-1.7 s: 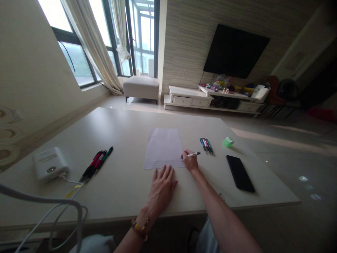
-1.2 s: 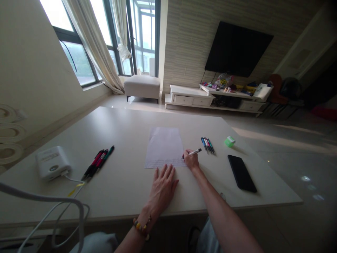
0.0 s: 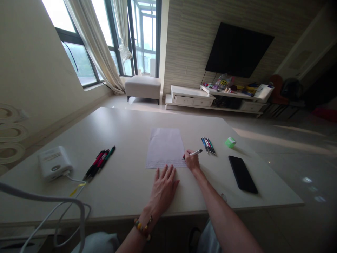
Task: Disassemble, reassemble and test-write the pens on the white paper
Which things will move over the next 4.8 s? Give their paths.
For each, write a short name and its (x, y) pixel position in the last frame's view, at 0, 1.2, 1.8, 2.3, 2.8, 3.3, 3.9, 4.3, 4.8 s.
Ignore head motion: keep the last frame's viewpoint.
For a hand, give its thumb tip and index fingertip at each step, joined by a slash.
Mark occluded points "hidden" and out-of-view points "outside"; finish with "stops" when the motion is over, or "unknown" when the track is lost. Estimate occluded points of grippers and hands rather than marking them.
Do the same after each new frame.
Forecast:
white pen with black grip: (194, 154) (167, 151) (201, 144) stops
green pen (barrel): (109, 155) (109, 155) (109, 155) (109, 155) (109, 155) (109, 154) (166, 151) (162, 152) (165, 166)
black pen grip section with silver tip: hidden hidden hidden hidden hidden hidden (164, 170) (168, 168) (171, 165)
left hand: (177, 180)/(177, 169) (171, 165)/(173, 171) (160, 167)/(161, 167) (112, 164)/(111, 165) (104, 165)/(102, 166) (103, 164)/(103, 164) (165, 165)/(166, 166) (161, 161)/(157, 148) (163, 170)/(165, 165)
right hand: (187, 154)/(184, 158) (168, 162)/(169, 161) (204, 149)/(204, 150) (204, 148)/(206, 150) (196, 147)/(195, 149) (184, 159)/(183, 162) (165, 161)/(163, 161) (166, 162)/(164, 165) (170, 158)/(171, 170)

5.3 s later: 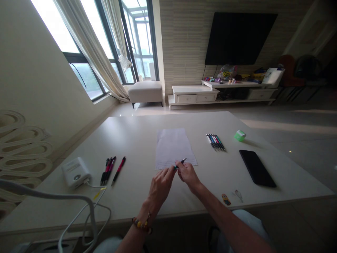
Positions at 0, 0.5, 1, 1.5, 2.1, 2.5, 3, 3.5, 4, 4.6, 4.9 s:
green pen (barrel): (175, 167) (172, 167) (171, 167) (174, 172) (174, 175) (174, 175) (176, 171) (177, 165) (176, 175) (177, 180) (174, 179)
black pen grip section with silver tip: (182, 162) (180, 161) (177, 159) (177, 157) (177, 157) (177, 157) (191, 145) (196, 148) (191, 170) stops
small metal pen spring: hidden hidden hidden hidden hidden hidden hidden hidden hidden (186, 153) (185, 165)
left hand: (175, 173)/(177, 170) (173, 170)/(175, 173) (171, 169)/(174, 169) (175, 167)/(179, 173) (175, 168)/(179, 173) (176, 168)/(180, 173) (178, 171)/(182, 175) (179, 164)/(181, 167) (176, 168)/(181, 172) (180, 172)/(180, 181) (177, 171)/(178, 178)
right hand: (176, 160)/(180, 173) (174, 163)/(177, 171) (173, 164)/(174, 161) (174, 163)/(176, 157) (175, 161)/(175, 155) (175, 162)/(174, 156) (188, 150)/(188, 145) (193, 153)/(193, 150) (185, 162)/(185, 163) (187, 153)/(185, 155) (187, 165)/(189, 169)

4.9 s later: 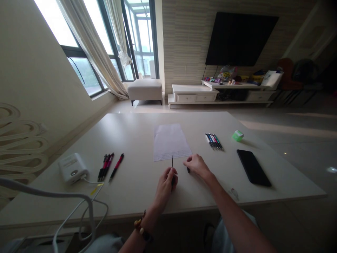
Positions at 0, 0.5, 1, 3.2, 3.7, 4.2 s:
green pen (barrel): (172, 176) (173, 178) (174, 173) (171, 171) (172, 168) (166, 168)
thin pen ink refill: (173, 162) (174, 161) (182, 161) (181, 167) stops
small metal pen spring: (183, 163) hidden hidden (178, 170) stops
left hand: (175, 169)/(176, 175) (176, 169)/(178, 175) (176, 172)/(177, 171) (183, 198)/(175, 213) (172, 170)/(169, 171) (168, 173)/(167, 173)
right hand: (185, 163)/(187, 167) (173, 161)/(174, 165) (182, 164)/(182, 165) unknown

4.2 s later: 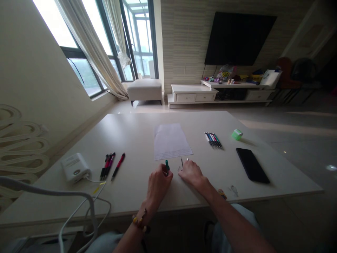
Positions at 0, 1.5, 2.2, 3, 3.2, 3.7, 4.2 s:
green pen (barrel): (167, 167) (174, 170) (166, 169) (169, 169) (170, 169) hidden hidden
thin pen ink refill: (182, 163) (177, 159) (170, 159) (175, 162) (176, 162) (177, 164) (177, 165)
small metal pen spring: (179, 169) hidden (177, 168) (181, 157) (181, 157) (181, 161) hidden
left hand: (169, 172)/(168, 172) (175, 173)/(178, 172) (168, 166)/(171, 169) (171, 169)/(173, 172) stops
right hand: (183, 171)/(184, 170) (177, 160)/(177, 163) (178, 168)/(178, 168) (183, 154)/(182, 154) (183, 155)/(181, 156) (183, 159)/(179, 155) (181, 164)/(180, 159)

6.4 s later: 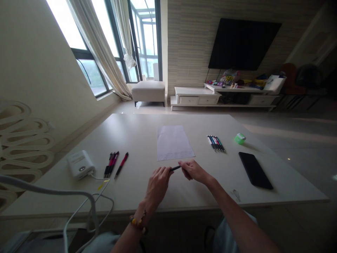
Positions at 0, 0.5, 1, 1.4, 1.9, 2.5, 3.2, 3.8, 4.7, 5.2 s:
green pen (barrel): (171, 170) (170, 170) (171, 170) (172, 169) (172, 168) (202, 146) (212, 147) (202, 150) (203, 153) (200, 154)
black pen grip section with silver tip: (176, 167) (176, 167) (176, 167) (176, 167) (176, 166) (193, 152) (205, 157) (193, 155) (192, 158) (191, 159)
left hand: (172, 173)/(173, 170) (172, 172)/(172, 169) (173, 172)/(173, 170) (174, 172)/(174, 169) (172, 171)/(173, 169) (190, 167)/(191, 161) (190, 179)/(190, 169) stops
right hand: (180, 162)/(185, 175) (179, 161)/(183, 172) (178, 162)/(184, 174) (179, 162)/(184, 173) (179, 159)/(183, 170) (202, 144)/(200, 145) (219, 135)/(212, 144) (200, 143)/(195, 149) (192, 156)/(190, 158) (190, 157)/(191, 160)

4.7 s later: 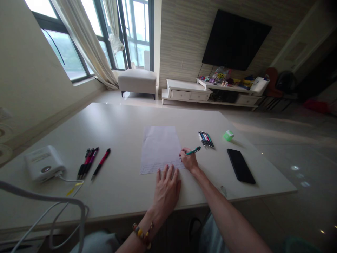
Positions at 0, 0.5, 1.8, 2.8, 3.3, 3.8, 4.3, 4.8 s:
green pen (barrel): (193, 151) (191, 152) (155, 155) (196, 139) stops
black pen grip section with silver tip: (182, 156) (181, 157) (168, 163) (200, 146) stops
red pen with black grip: (101, 164) (101, 164) (101, 164) (101, 162) (131, 154) (157, 159) (161, 163) (160, 164)
left hand: (178, 181)/(179, 170) (178, 181)/(179, 170) (153, 151)/(152, 154) (102, 166)/(98, 165) (136, 159)/(138, 160) (156, 161)/(156, 151) (162, 169)/(166, 163) (160, 166)/(163, 168)
right hand: (182, 153)/(180, 155) (180, 155)/(180, 158) (165, 167)/(164, 158) (203, 145)/(204, 148) (166, 157)/(163, 168) (166, 157)/(170, 168) (169, 153)/(175, 164) (167, 156)/(169, 165)

